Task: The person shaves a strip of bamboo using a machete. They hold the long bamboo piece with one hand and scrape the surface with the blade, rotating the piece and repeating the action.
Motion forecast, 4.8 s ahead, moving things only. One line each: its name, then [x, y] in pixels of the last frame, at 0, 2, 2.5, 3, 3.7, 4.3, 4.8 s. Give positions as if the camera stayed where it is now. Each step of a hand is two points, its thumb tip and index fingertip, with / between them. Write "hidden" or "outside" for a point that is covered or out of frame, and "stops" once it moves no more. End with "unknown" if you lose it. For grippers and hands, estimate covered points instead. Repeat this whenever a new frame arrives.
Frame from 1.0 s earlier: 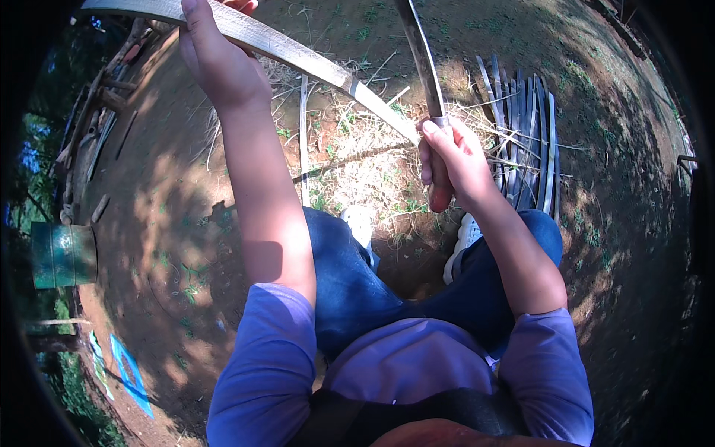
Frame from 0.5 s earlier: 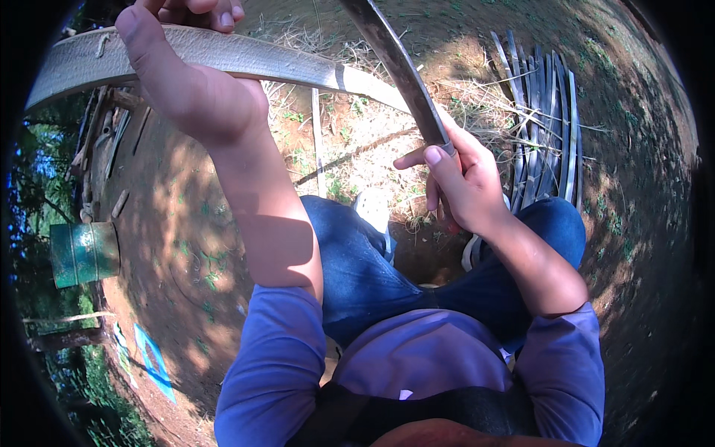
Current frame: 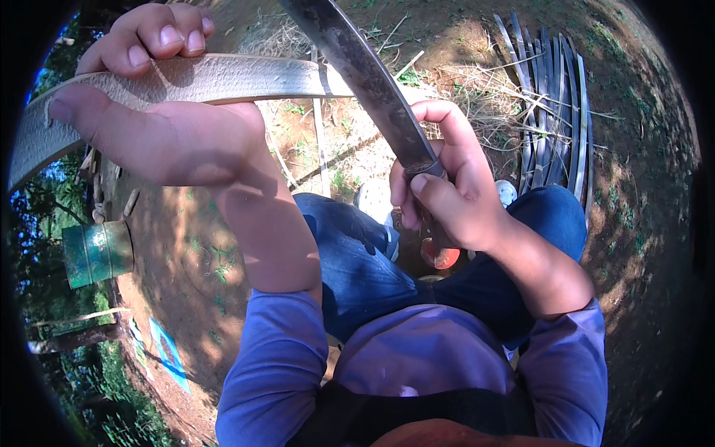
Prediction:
long pale bamboo strip: [268, 76] [284, 137] [300, 131] [304, 137] [310, 132] [312, 129] [320, 123]
machete with wooden handle: [402, 134] [340, 155] [354, 140] [354, 149] [365, 145] [373, 143] [408, 121]
left hand: [61, 124]/[139, 68] [79, 238]/[140, 200] [87, 219]/[137, 200] [96, 216]/[145, 213] [94, 193]/[141, 196] [83, 183]/[130, 196] [88, 183]/[129, 192]
right hand: [422, 180]/[408, 115] [375, 177]/[367, 189] [383, 168]/[392, 195] [389, 168]/[395, 196] [389, 163]/[408, 190] [396, 157]/[407, 184] [418, 133]/[422, 154]

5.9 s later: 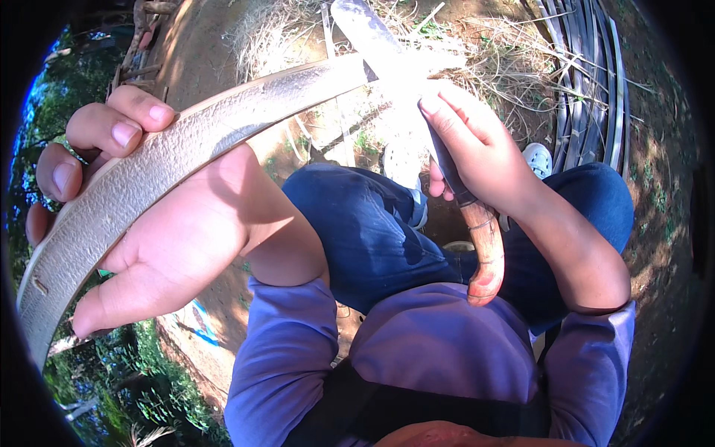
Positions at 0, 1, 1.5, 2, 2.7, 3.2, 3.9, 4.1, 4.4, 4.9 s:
long pale bamboo strip: [246, 110] [195, 85] outside outside outside outside [243, 7] [240, 32] [268, 26] [281, 45]
machete with wooden handle: [430, 140] [403, 145] [460, 103] [454, 116] [367, 164] [333, 155] [325, 153] [287, 173] [330, 172] [274, 237]
left hand: [83, 341]/[38, 245] [63, 304]/[38, 151] [312, 5]/outside [408, 31]/[418, 24] [404, 18]/[423, 23] [399, 21]/[416, 23] [386, 21]/[400, 20] [386, 17]/[397, 15] [378, 6]/[386, 2] outside
right hand: [427, 108]/[408, 120] [424, 155]/[389, 78] [447, 55]/[431, 21] [434, 63]/[411, 22] [238, 35]/outside [266, 68]/[260, 14] [252, 84]/[260, 18] [228, 125]/[246, 32] [252, 123]/[255, 35] [222, 223]/[215, 124]

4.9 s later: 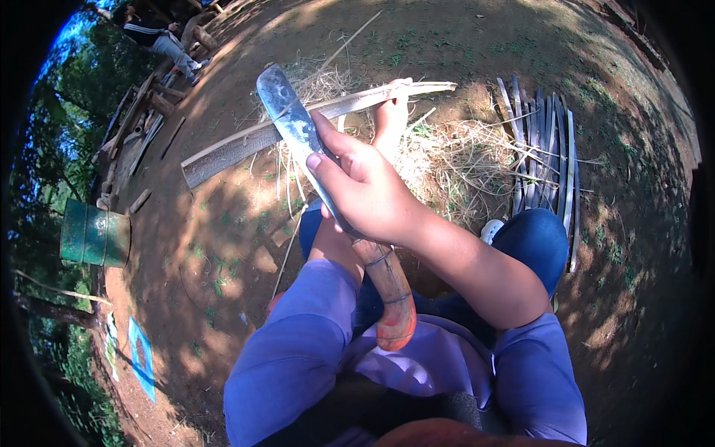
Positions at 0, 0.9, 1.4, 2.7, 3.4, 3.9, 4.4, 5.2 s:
long pale bamboo strip: [330, 110] [360, 57] [355, 75] [386, 111] [382, 103] [374, 102] [388, 103] [379, 98]
machete with wooden handle: [327, 192] [421, 135] [516, 143] [529, 138] [513, 128] [493, 125] [533, 131] [472, 134]
left hand: [396, 94]/[397, 91] [399, 80]/[396, 76] [360, 57]/[358, 52] [386, 119]/[383, 111] [385, 113]/[377, 103] [376, 111]/[373, 102] [386, 114]/[380, 105] [382, 105]/[376, 97]
right hand: [313, 160]/[316, 120] [403, 84]/[398, 51] [510, 115]/[510, 110] [527, 113]/[529, 111] [509, 113]/[514, 105] [485, 116]/[489, 106] [531, 109]/[539, 98] [465, 128]/[470, 101]

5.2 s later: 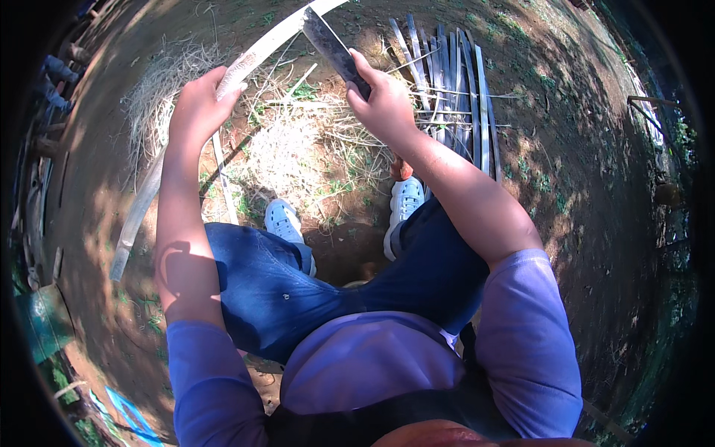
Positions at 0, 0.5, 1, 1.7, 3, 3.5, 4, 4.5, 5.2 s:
long pale bamboo strip: [235, 76] [250, 77] [282, 79] [258, 77] [250, 81] [250, 86] [258, 90] [250, 89] [252, 82]
machete with wooden handle: [364, 94] [388, 74] [442, 78] [350, 117] [345, 114] [440, 71] [439, 79] [387, 84] [417, 80]
left hand: [240, 85]/[232, 76] [257, 83]/[249, 83] [277, 91]/[267, 89] [260, 86]/[249, 84] [255, 88]/[246, 83] [258, 94]/[251, 89] [264, 101]/[257, 95] [257, 98]/[251, 93] [262, 90]/[253, 85]
right hand: [354, 88]/[358, 51] [377, 69]/[386, 42] [441, 56]/[445, 45] [341, 117]/[340, 80] [336, 112]/[339, 78] [434, 48]/[438, 33] [434, 55]/[438, 44] [376, 73]/[388, 44] [404, 60]/[412, 40]

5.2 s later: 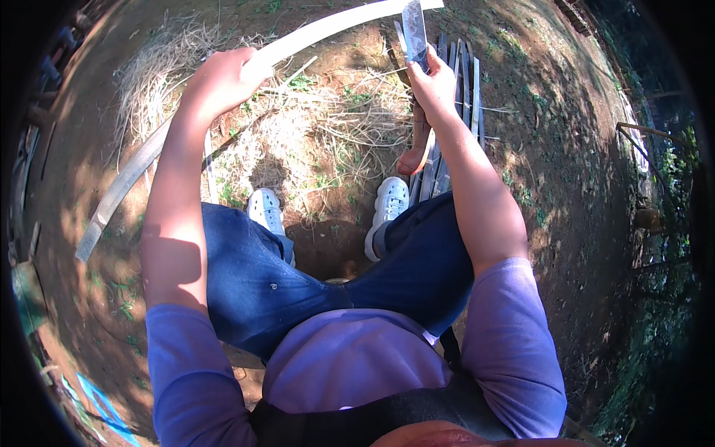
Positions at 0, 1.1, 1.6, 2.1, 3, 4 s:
long pale bamboo strip: [257, 65] [280, 38] [287, 40] [288, 36] [289, 40] [302, 39]
machete with wooden handle: [419, 84] [361, 91] [358, 89] [356, 92] [361, 90] [379, 78]
left hand: [266, 74]/[257, 68] [290, 54]/[273, 47] [291, 56]/[282, 44] [286, 58]/[281, 47] [291, 58]/[285, 48] [299, 56]/[287, 55]
right hand: [410, 63]/[419, 44] [352, 87]/[351, 64] [345, 94]/[349, 72] [347, 97]/[351, 77] [352, 94]/[350, 79] [374, 74]/[382, 60]

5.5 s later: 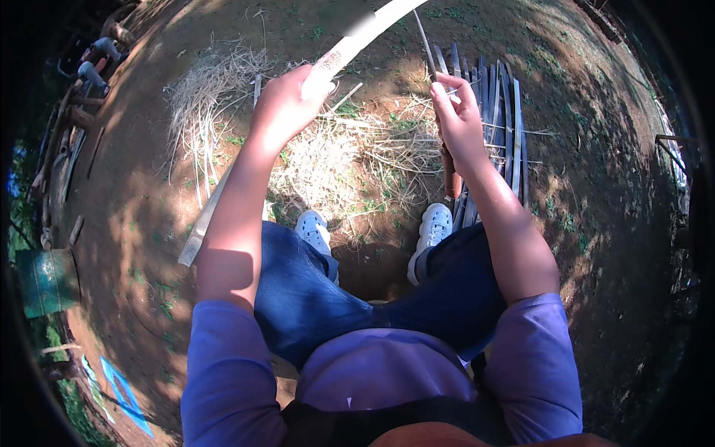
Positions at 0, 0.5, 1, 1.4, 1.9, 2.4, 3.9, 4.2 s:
long pale bamboo strip: [318, 76] [329, 70] [333, 76] [330, 80] [328, 84] [332, 96] [333, 87] [336, 96]
machete with wooden handle: [439, 95] [403, 118] [410, 121] [440, 109] [435, 109] [497, 114] [483, 116] [437, 127]
left hand: [329, 88]/[320, 78] [333, 85]/[322, 77] [341, 90]/[327, 85] [340, 92]/[328, 88] [333, 94]/[321, 88] [335, 105]/[325, 103] [338, 95]/[329, 88] [339, 103]/[330, 101]
right hand: [431, 91]/[434, 82] [402, 114]/[395, 110] [400, 117]/[401, 103] [433, 89]/[432, 86] [429, 94]/[427, 91] [506, 82]/[496, 84] [483, 77]/[478, 87] [426, 103]/[429, 114]

